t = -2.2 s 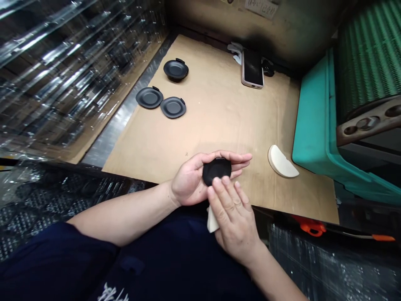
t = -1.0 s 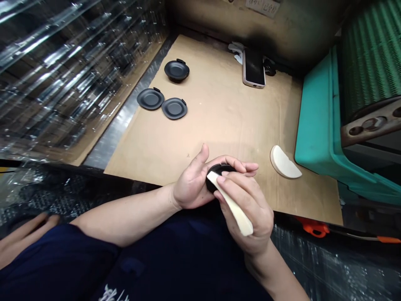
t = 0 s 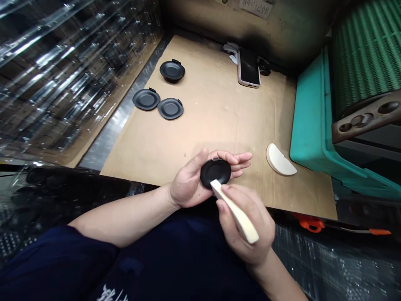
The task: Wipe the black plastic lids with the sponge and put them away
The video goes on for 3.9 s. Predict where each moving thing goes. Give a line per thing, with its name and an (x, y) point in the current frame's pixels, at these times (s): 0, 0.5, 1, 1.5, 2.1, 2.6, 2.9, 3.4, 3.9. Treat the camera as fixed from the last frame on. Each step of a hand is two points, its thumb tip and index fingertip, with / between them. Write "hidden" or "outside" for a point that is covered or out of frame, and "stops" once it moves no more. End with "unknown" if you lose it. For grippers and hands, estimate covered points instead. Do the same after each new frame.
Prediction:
cream half-round sponge: (236, 212) (241, 201) (240, 208) (245, 206) (267, 221) (230, 231) (278, 195) (266, 189) (261, 190)
small black plastic lid: (216, 173) (217, 173) (218, 173) (220, 177) (219, 176) (220, 176) (226, 177) (186, 147) (195, 115)
left hand: (207, 144)/(237, 164) (215, 150)/(240, 160) (214, 146)/(244, 158) (217, 152)/(247, 162) (209, 144)/(249, 158) (216, 159)/(245, 160) (237, 201)/(226, 136) (192, 136)/(189, 140) (203, 120)/(203, 103)
right hand: (223, 205)/(222, 190) (230, 197)/(230, 182) (231, 199)/(231, 185) (235, 198)/(234, 181) (247, 211)/(249, 197) (219, 219)/(215, 203) (261, 189)/(267, 181) (254, 185)/(255, 177) (252, 187)/(252, 178)

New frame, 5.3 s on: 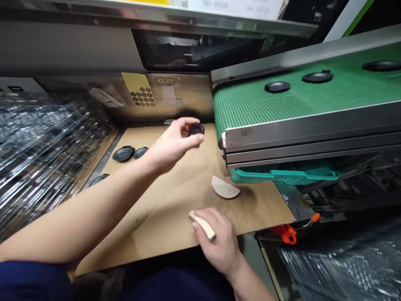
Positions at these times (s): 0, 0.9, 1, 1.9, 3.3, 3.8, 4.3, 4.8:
cream half-round sponge: (202, 225) (172, 249) (178, 243) (164, 255) (170, 268) (186, 234) (189, 242) (183, 240)
oval black plastic lid: hidden (165, 229) (164, 228) (159, 226) (155, 225) (166, 228) stops
right hand: (198, 225)/(193, 216) (174, 244)/(162, 228) (176, 241)/(167, 225) (166, 252)/(151, 235) (172, 255)/(163, 239) (183, 236)/(174, 222) (184, 234)/(177, 220) (186, 236)/(173, 222)

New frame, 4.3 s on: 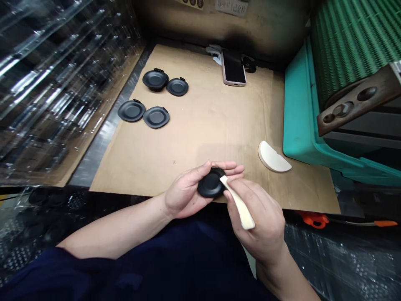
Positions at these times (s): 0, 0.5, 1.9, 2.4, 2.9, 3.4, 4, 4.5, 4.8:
cream half-round sponge: (239, 203) (231, 199) (259, 202) (232, 200) (230, 212) (225, 208) (227, 216) (235, 206) (224, 224)
left hand: (209, 160)/(236, 165) (207, 158)/(234, 166) (200, 151)/(235, 164) (209, 165)/(235, 163) (209, 165)/(236, 168) (208, 163)/(234, 166) (201, 160)/(227, 163) (204, 162)/(231, 164) (204, 161)/(231, 166)
right hand: (229, 192)/(226, 177) (230, 194)/(224, 179) (240, 195)/(245, 181) (229, 196)/(222, 180) (222, 204)/(215, 190) (220, 201)/(215, 187) (217, 210)/(217, 195) (228, 202)/(225, 189) (217, 213)/(213, 198)

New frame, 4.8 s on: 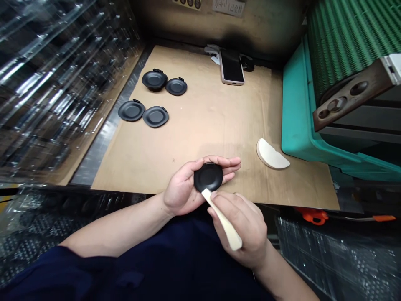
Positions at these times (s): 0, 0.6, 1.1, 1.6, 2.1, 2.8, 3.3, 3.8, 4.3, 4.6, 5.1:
cream half-round sponge: (223, 220) (218, 229) (218, 230) (259, 182) (254, 184) (250, 186) (250, 184) (258, 184) (249, 211) (248, 204) (224, 197)
oval black plastic lid: (208, 177) (207, 177) (206, 177) (197, 175) (140, 147) (119, 135) stops
small black plastic lid: hidden hidden hidden outside outside outside outside (276, 78) (211, 169) (204, 174) (205, 179)
left hand: (204, 159)/(230, 164) (190, 146)/(228, 164) (195, 149)/(225, 163) (211, 191)/(196, 143) (139, 135)/(135, 128) (232, 81)/(246, 11) outside (287, 95)/(309, 26) (206, 164)/(220, 152) (197, 153)/(227, 156) (199, 162)/(227, 157)
right hand: (217, 210)/(213, 194) (211, 220)/(203, 203) (210, 222)/(201, 208) (246, 178)/(248, 170) (244, 182)/(244, 174) (246, 183)/(241, 177) (245, 183)/(242, 176) (253, 182)/(254, 172) (234, 204)/(240, 191) (232, 202)/(237, 186) (218, 194)/(210, 179)

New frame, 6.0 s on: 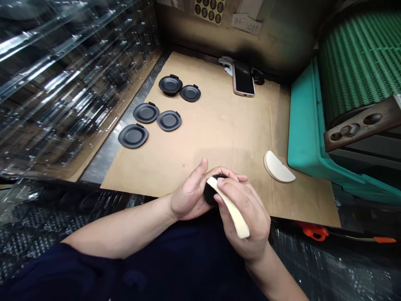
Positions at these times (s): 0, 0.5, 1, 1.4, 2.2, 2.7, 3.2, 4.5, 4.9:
cream half-round sponge: (230, 207) (222, 222) (217, 224) (215, 225) (238, 211) (239, 205) (243, 208) (268, 210) (260, 213)
small black plastic lid: (215, 189) (214, 184) (210, 179) (210, 178) (214, 183) (215, 187) stops
left hand: (204, 155)/(235, 181) (199, 154)/(229, 177) (203, 157)/(221, 169) (204, 157)/(222, 167) (212, 163)/(236, 166) (215, 166)/(237, 170) (211, 160)/(237, 167) (209, 157)/(240, 171) (207, 156)/(242, 169)
right hand: (222, 206)/(217, 191) (215, 212)/(208, 197) (214, 218)/(207, 200) (213, 219)/(209, 202) (230, 205)/(228, 192) (232, 198)/(232, 184) (239, 201)/(240, 185) (251, 200)/(261, 188) (246, 204)/(251, 191)

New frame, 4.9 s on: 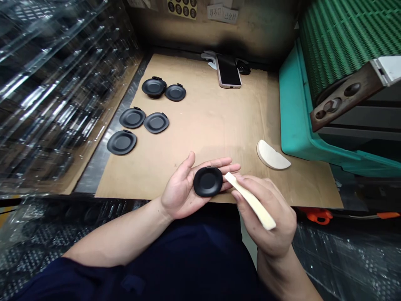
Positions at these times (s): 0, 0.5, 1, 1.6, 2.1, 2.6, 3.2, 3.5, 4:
cream half-round sponge: (251, 201) (237, 203) (230, 215) (215, 207) (235, 203) (236, 216) (258, 186) (248, 181) (246, 174)
small black plastic lid: (207, 181) (206, 180) (204, 178) (208, 177) (204, 179) (204, 181) (198, 173) (197, 161) (184, 140)
left hand: (195, 152)/(231, 161) (203, 160)/(227, 160) (200, 159)/(222, 164) (189, 153)/(225, 171) (198, 156)/(221, 165) (189, 152)/(221, 167) (208, 179)/(189, 131) (207, 176)/(200, 140) (195, 145)/(193, 135)
right hand: (238, 195)/(239, 181) (230, 202)/(224, 188) (222, 208)/(219, 194) (211, 204)/(199, 190) (228, 201)/(223, 188) (225, 211)/(223, 197) (244, 185)/(246, 175) (240, 177)/(243, 168) (243, 171)/(257, 153)

